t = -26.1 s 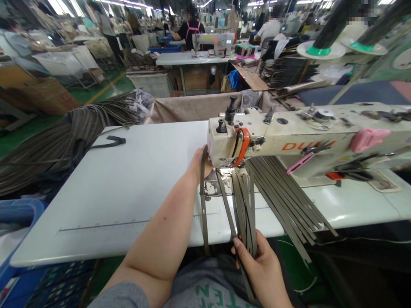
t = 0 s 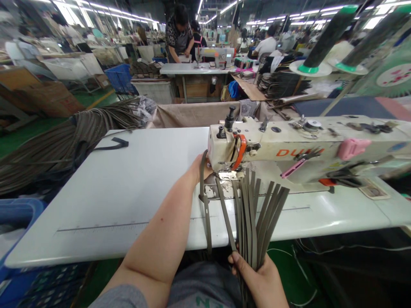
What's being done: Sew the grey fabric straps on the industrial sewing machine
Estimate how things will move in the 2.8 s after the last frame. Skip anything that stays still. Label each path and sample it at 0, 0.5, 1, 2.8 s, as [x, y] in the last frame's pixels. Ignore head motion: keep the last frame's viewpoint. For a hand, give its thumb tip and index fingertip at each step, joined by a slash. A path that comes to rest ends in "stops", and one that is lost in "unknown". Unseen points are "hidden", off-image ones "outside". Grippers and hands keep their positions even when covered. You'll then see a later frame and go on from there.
bundle of grey fabric straps: [257, 227] [257, 228] [258, 228] [260, 237]
left hand: [217, 167]/[219, 162] [215, 165]/[217, 161] [213, 165]/[217, 160] [215, 182]/[216, 157]
right hand: [233, 247]/[236, 255] [232, 244]/[237, 254] [231, 242]/[237, 252] [242, 251]/[240, 262]

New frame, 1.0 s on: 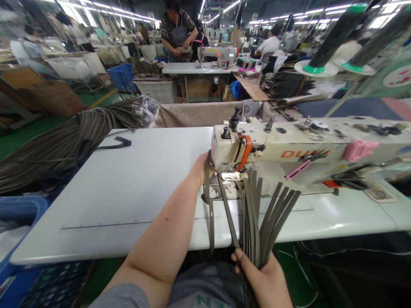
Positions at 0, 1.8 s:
bundle of grey fabric straps: [261, 229] [263, 239]
left hand: [215, 166]/[219, 161] [218, 183]/[218, 157]
right hand: [234, 243]/[239, 253] [245, 253]/[242, 263]

